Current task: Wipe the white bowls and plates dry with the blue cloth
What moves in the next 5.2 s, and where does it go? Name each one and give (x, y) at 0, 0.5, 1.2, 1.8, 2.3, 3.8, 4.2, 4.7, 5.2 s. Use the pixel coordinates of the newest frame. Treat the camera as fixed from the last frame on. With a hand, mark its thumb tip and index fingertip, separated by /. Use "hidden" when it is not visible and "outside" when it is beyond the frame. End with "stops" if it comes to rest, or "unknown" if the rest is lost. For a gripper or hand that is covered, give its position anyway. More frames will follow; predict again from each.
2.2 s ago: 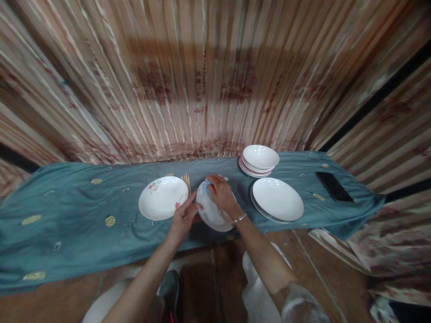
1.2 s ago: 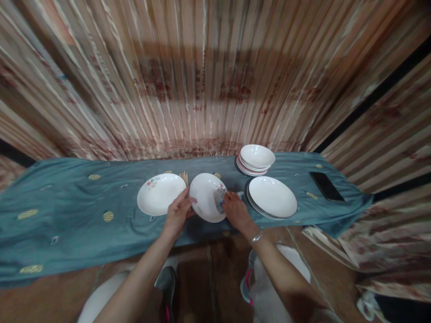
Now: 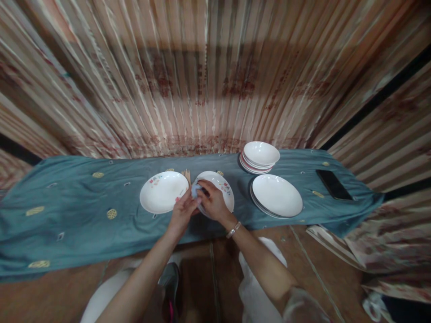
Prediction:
white bowl with floral pattern: (215, 188) (210, 196) (215, 190) (212, 198) (213, 197) (215, 195) (215, 193) (216, 196) (213, 198)
small blue cloth: (197, 191) (213, 194) (204, 197) (208, 183) (221, 195) (218, 206) (206, 205) (203, 188) (217, 183)
left hand: (202, 198)/(197, 185) (203, 202)/(194, 185) (206, 204)/(200, 186) stops
right hand: (198, 191)/(194, 184) (215, 196)/(210, 190) (206, 203)/(201, 197) (211, 184)/(207, 178) (224, 199)/(221, 199) (221, 212)/(218, 210) (209, 211)/(199, 207) (207, 193)/(200, 182) (221, 190)/(215, 182)

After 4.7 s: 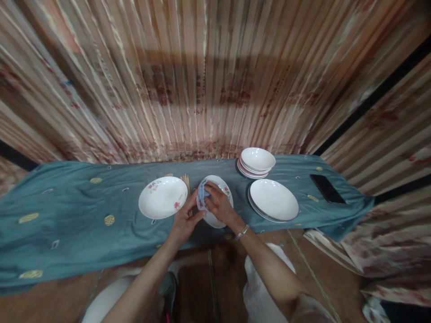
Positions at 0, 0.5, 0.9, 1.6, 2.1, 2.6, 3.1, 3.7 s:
small blue cloth: (203, 193) (216, 188) (220, 206) (216, 217) (226, 216) (246, 193) (213, 180) (225, 183)
left hand: (206, 211)/(201, 192) (206, 212)/(201, 192) (207, 210)/(199, 190) (208, 211)/(200, 193) (218, 218)/(219, 217) (207, 193)/(205, 196) (203, 196)/(203, 197) (198, 193)/(199, 195)
right hand: (206, 198)/(200, 187) (220, 195)/(214, 188) (224, 212)/(221, 208) (220, 225)/(215, 223) (229, 219)/(224, 221) (241, 196)/(233, 184) (214, 192)/(213, 175) (229, 183)/(227, 172)

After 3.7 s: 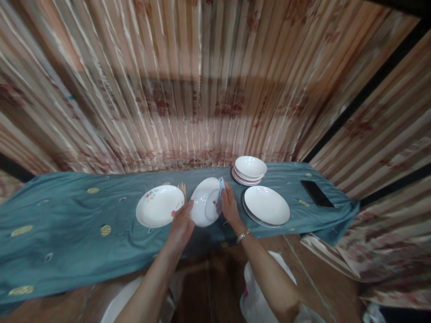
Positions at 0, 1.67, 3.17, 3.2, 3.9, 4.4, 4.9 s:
small blue cloth: (221, 190) (213, 190) (216, 192) (216, 191) (222, 182) (221, 196) (217, 202)
right hand: (224, 190)/(223, 180) (209, 200)/(219, 183) (216, 201)/(222, 182) (216, 200)/(222, 181) (224, 187)/(222, 174) (223, 193)/(223, 184) (217, 208)/(221, 197)

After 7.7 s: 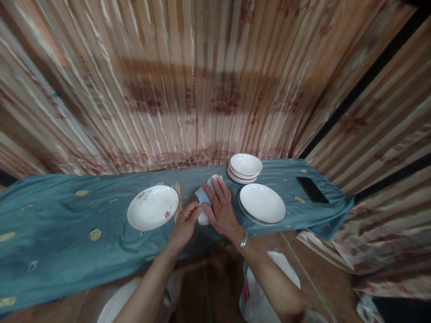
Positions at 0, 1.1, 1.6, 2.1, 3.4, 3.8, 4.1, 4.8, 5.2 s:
white bowl with floral pattern: (210, 199) (201, 205) (199, 204) (196, 203) (199, 207) (199, 207) (200, 205) (203, 204) (201, 207)
small blue cloth: (203, 196) (216, 186) (217, 195) (199, 214) (197, 205) (204, 199) (210, 204) (194, 203) (201, 190)
left hand: (205, 207)/(203, 211) (186, 204)/(182, 207) (180, 198)/(180, 196) (186, 200)/(184, 204) (189, 202)/(189, 204) (188, 200)/(189, 204) (190, 199)/(189, 205) (193, 204)/(192, 205) (192, 202)/(192, 207)
right hand: (205, 204)/(203, 185) (217, 188)/(212, 190) (219, 198)/(216, 193) (203, 222)/(199, 204) (199, 211)/(195, 193) (206, 207)/(205, 188) (212, 213)/(210, 195) (197, 211)/(191, 193) (203, 194)/(198, 184)

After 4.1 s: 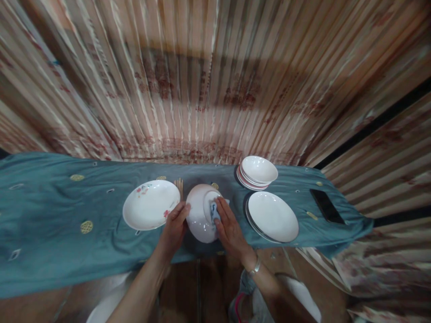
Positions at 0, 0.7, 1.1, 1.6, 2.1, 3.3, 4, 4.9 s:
white bowl with floral pattern: (205, 213) (208, 211) (205, 215) (206, 213) (207, 210) (204, 208) (199, 211) (202, 203)
small blue cloth: (215, 210) (198, 209) (206, 193) (220, 203) (205, 218) (226, 194) (221, 216) (192, 214)
left hand: (194, 205)/(192, 209) (196, 210)/(195, 210) (197, 208)/(195, 213) (194, 206)/(194, 210) (195, 205)/(194, 208) (185, 199)/(185, 200) (186, 202)/(185, 204) (185, 204)/(192, 202)
right hand: (216, 221)/(216, 200) (200, 218)/(195, 197) (209, 198)/(205, 186) (222, 205)/(221, 192) (208, 229)/(208, 207) (229, 194)/(221, 193) (219, 224)/(225, 208) (192, 221)/(196, 199)

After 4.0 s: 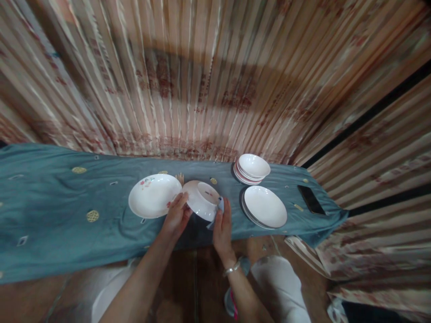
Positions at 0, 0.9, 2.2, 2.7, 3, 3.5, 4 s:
small blue cloth: (220, 206) (195, 203) (201, 207) (196, 180) (212, 176) (221, 190) (211, 192)
left hand: (191, 192)/(189, 195) (190, 193)/(196, 193) (199, 195)/(198, 199) (201, 198)/(201, 200) (200, 199)/(200, 201) (197, 196)/(198, 199) unknown
right hand: (219, 213)/(224, 199) (195, 210)/(199, 189) (201, 216)/(205, 194) (198, 181)/(192, 178) (210, 171)/(211, 180) (221, 190)/(216, 187) (209, 200)/(212, 184)

